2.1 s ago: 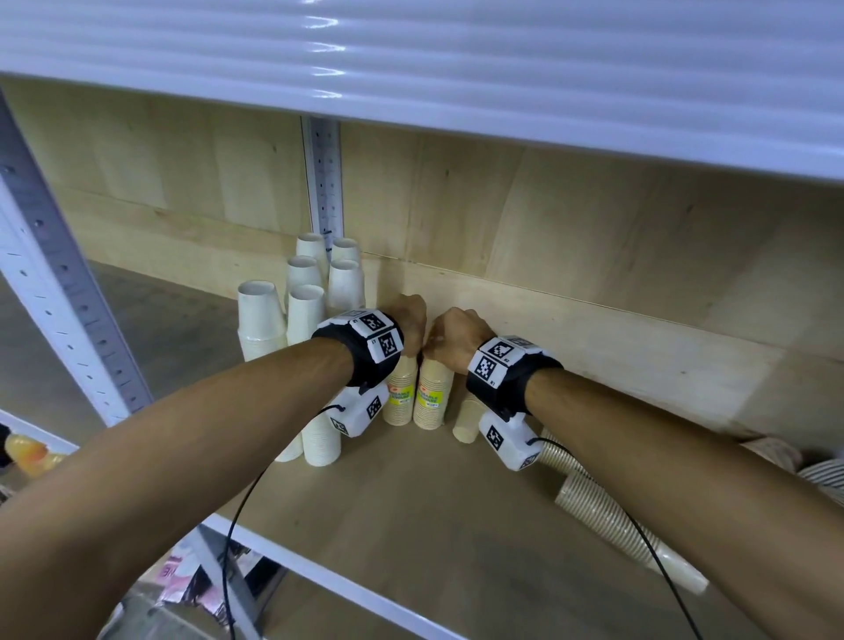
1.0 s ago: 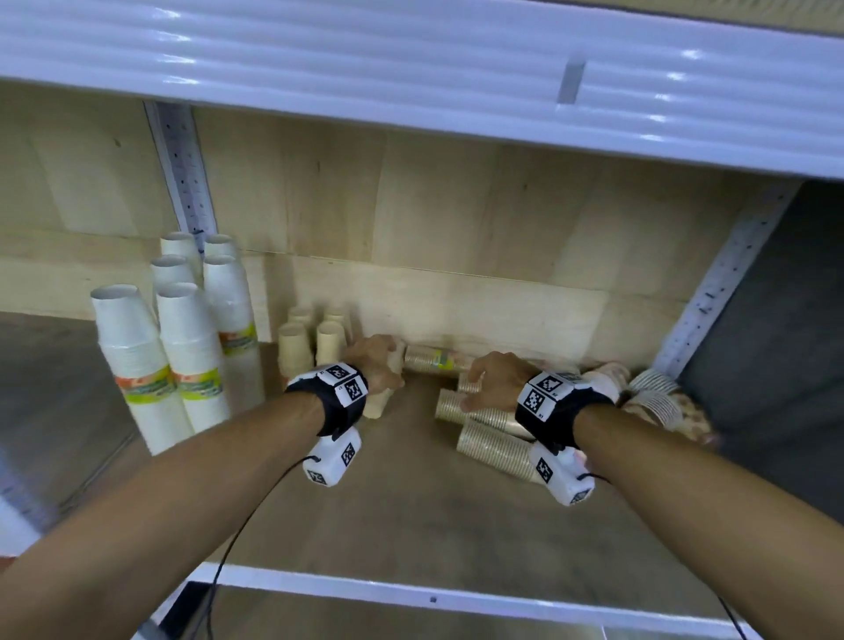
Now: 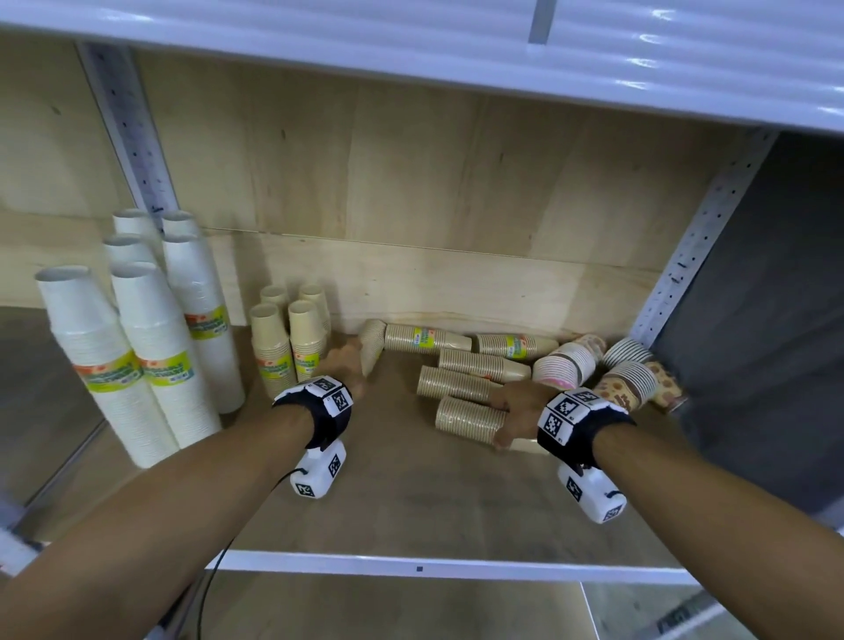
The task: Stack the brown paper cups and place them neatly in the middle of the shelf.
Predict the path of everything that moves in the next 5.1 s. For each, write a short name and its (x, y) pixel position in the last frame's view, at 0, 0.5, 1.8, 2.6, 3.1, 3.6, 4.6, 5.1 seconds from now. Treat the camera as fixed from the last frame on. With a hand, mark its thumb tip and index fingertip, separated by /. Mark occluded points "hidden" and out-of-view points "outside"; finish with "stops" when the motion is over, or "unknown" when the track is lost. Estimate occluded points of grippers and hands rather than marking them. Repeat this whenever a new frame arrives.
stack of brown paper cups: (369, 347) (368, 349) (371, 381) (370, 380) (341, 383) (272, 389) (259, 348) (259, 348)
stack of brown paper cups: (485, 425) (453, 401) (409, 385) (406, 382) (381, 380) (316, 380) (299, 340) (299, 340)
left hand: (355, 375)/(356, 348) (356, 342)/(355, 330) (382, 337)/(386, 327) (383, 338)/(387, 324) (352, 334)/(349, 320) (280, 344)/(274, 337) (316, 295)/(315, 280) (428, 314)/(433, 292)
right hand: (493, 441)/(499, 416) (460, 391)/(464, 366) (395, 353)/(411, 335) (400, 350)/(410, 340) (370, 346)/(380, 328) (304, 350)/(315, 330) (349, 310)/(351, 296) (459, 346)/(462, 329)

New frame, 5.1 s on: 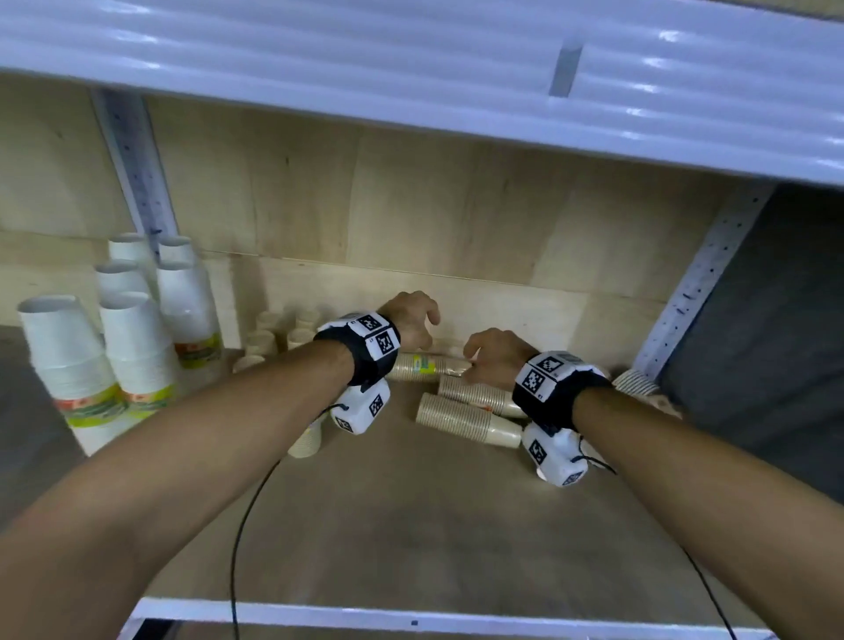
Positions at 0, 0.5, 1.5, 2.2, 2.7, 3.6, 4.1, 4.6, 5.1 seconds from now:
stack of brown paper cups: (427, 367) (447, 362) (431, 343) (415, 386) (408, 396) (408, 398) (409, 399) (406, 406) (346, 438)
stack of brown paper cups: (468, 421) (469, 404) (461, 405) (447, 405) (445, 407) (444, 409) (447, 404) (442, 405) (392, 437)
left hand: (430, 344)/(435, 321) (423, 365)/(430, 345) (415, 370)/(419, 341) (417, 414)/(410, 372) (422, 391)/(419, 352) (424, 376)/(420, 352) (422, 378)/(419, 354) (421, 377)/(416, 349) (349, 401)/(354, 378)
right hand: (461, 378)/(464, 360) (476, 432)/(481, 408) (471, 425)/(469, 399) (445, 384)/(444, 355) (446, 368)/(436, 348) (438, 380)/(436, 346) (451, 377)/(441, 350) (436, 372)/(437, 354) (381, 403)/(384, 379)

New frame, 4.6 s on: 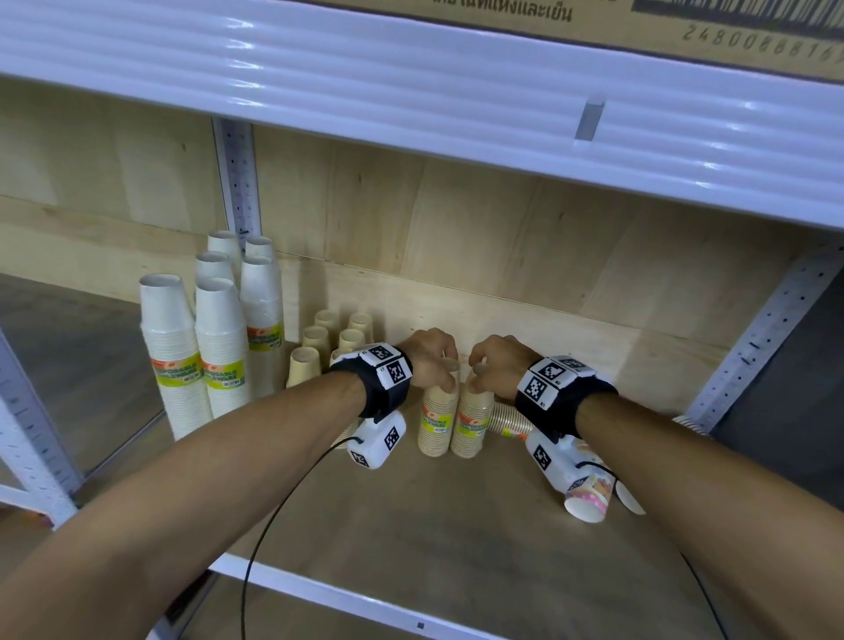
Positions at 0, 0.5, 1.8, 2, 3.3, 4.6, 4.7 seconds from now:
stack of brown paper cups: (438, 414) (378, 441) (297, 404) stops
stack of brown paper cups: (472, 418) (421, 443) (335, 400) stops
stack of brown paper cups: (506, 413) (506, 413) (506, 413) (506, 413) (537, 423) (493, 382) (486, 383)
left hand: (456, 388)/(453, 362) (384, 400)/(392, 379) (322, 350)/(331, 339) (378, 325)/(376, 310) (519, 431)/(522, 410) (492, 405)/(491, 364) (485, 404)/(482, 364)
right hand: (470, 385)/(473, 369) (414, 406)/(420, 384) (333, 373)/(353, 361) (411, 352)/(422, 339) (581, 418)/(586, 414) (554, 376)/(551, 358) (545, 375)/(542, 357)

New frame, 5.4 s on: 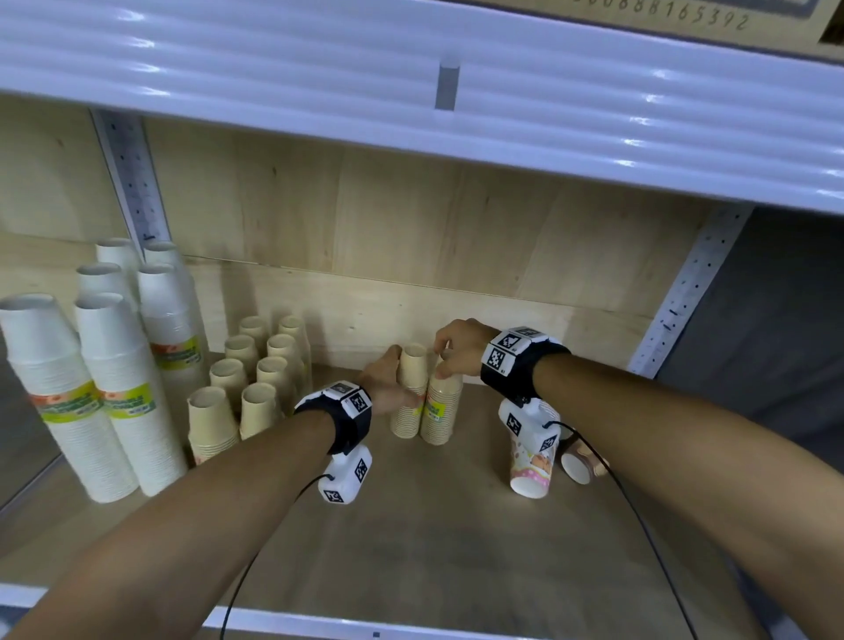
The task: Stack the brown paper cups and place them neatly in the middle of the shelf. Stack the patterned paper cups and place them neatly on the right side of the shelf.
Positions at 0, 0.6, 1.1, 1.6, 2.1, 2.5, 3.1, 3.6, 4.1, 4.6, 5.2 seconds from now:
stack of brown paper cups: (410, 392) (409, 400) (408, 401) (408, 406) (341, 454) (237, 498) (199, 505) (203, 488) stops
stack of brown paper cups: (442, 404) (440, 403) (440, 405) (442, 408) (397, 448) (305, 479) (260, 488) (253, 467) stops
stack of pink patterned cups: (531, 466) (531, 466) (531, 466) (531, 466) (531, 466) (531, 466) (531, 466) (531, 466) (531, 466) (531, 466) (530, 447)
left hand: (423, 405)/(410, 367) (423, 368)/(424, 343) (428, 358)/(425, 340) (420, 364)/(425, 353) (349, 401)/(352, 392) (241, 430)/(251, 416) (196, 450)/(207, 434) (211, 399)/(227, 392) (424, 352)/(415, 343) (546, 423)/(526, 381) (548, 458)/(520, 403)
right hand: (438, 373)/(439, 356) (440, 367)/(451, 355) (438, 365)/(452, 354) (441, 367)/(445, 358) (392, 400)/(396, 392) (293, 433)/(302, 415) (239, 452)/(256, 431) (253, 420)/(273, 396) (459, 352)/(475, 341) (588, 438)/(590, 407) (569, 470)/(566, 439)

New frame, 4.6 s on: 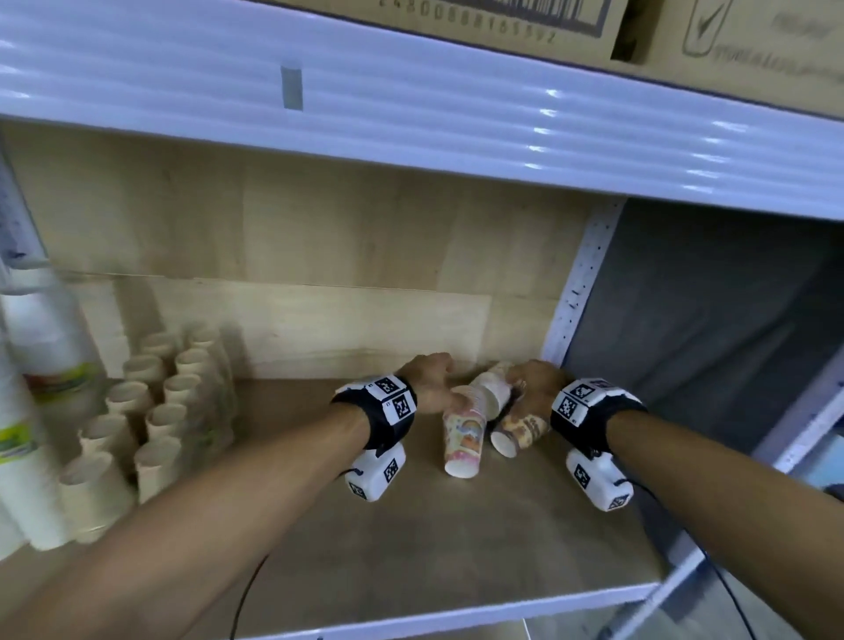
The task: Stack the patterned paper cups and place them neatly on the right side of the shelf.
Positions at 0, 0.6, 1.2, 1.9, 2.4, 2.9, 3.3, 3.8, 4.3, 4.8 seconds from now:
stack of pink patterned cups: (463, 434) (465, 429) (453, 418) (372, 416) (298, 427) (280, 446) (289, 406) stops
stack of brown patterned cups: (520, 430) (513, 431) (501, 434) (444, 414) (353, 418) (333, 426) (332, 428) (336, 400) stops
stack of pink patterned cups: (493, 387) (493, 387) (493, 387) (493, 387) (493, 387) (493, 387) (493, 387) (493, 387) (509, 373) (523, 365)
left hand: (472, 405)/(452, 368) (479, 438)/(451, 391) (454, 440)/(441, 402) (379, 389)/(386, 370) (307, 400)/(300, 389) (291, 414)/(288, 391) (323, 370)/(315, 356) (427, 341)/(421, 323) (498, 375)/(485, 347) (509, 396)/(495, 365)
right hand: (512, 414)/(513, 385) (500, 446)/(497, 418) (500, 454)/(487, 422) (445, 401)/(442, 375) (352, 398)/(354, 376) (321, 412)/(327, 389) (330, 382)/(349, 361) (461, 351)/(473, 339) (537, 387)/(550, 375) (557, 409)/(566, 386)

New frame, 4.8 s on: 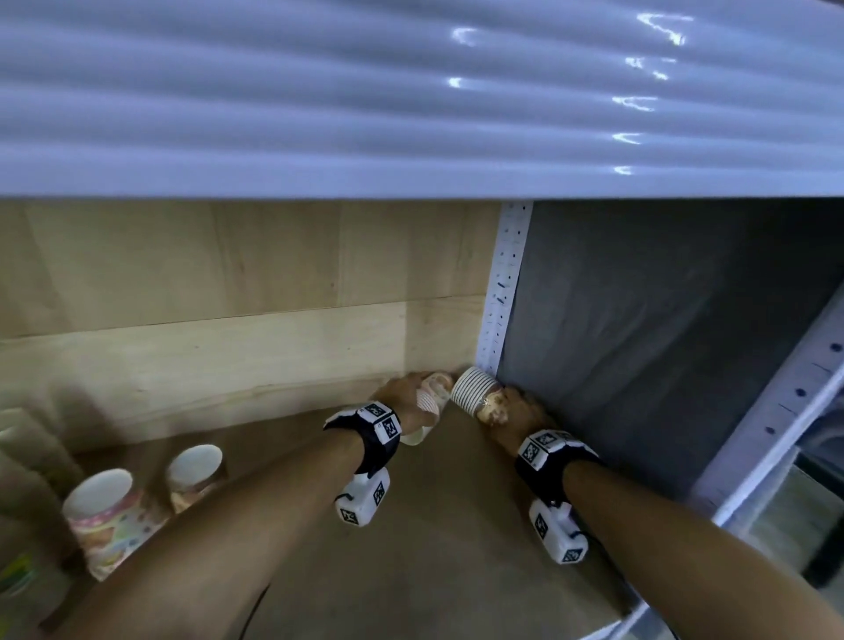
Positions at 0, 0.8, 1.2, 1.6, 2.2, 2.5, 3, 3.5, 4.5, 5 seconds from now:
stack of pink patterned cups: (427, 402) (417, 405) (384, 432) (350, 482) (347, 513) (354, 505) (347, 430) (347, 403) (337, 433) (337, 433)
stack of brown patterned cups: (481, 396) (475, 401) (440, 437) (406, 485) (412, 494) (416, 490) (401, 420) (390, 392) (383, 460) (383, 460)
left hand: (437, 418)/(420, 380) (424, 436)/(406, 387) (406, 458)/(386, 406) (385, 491)/(376, 448) (379, 431)/(385, 379) (376, 427)/(391, 398) (371, 377)/(369, 347) (368, 366)/(361, 343) (289, 367)/(282, 336) (131, 477)/(135, 441)
right hand: (494, 420)/(503, 390) (486, 414)/(499, 389) (438, 404)/(450, 380) (394, 432)/(407, 406) (410, 412)/(429, 394) (407, 414)/(431, 388) (407, 371)/(408, 346) (393, 364)/(389, 347) (320, 364)/(322, 338) (182, 493)/(173, 436)

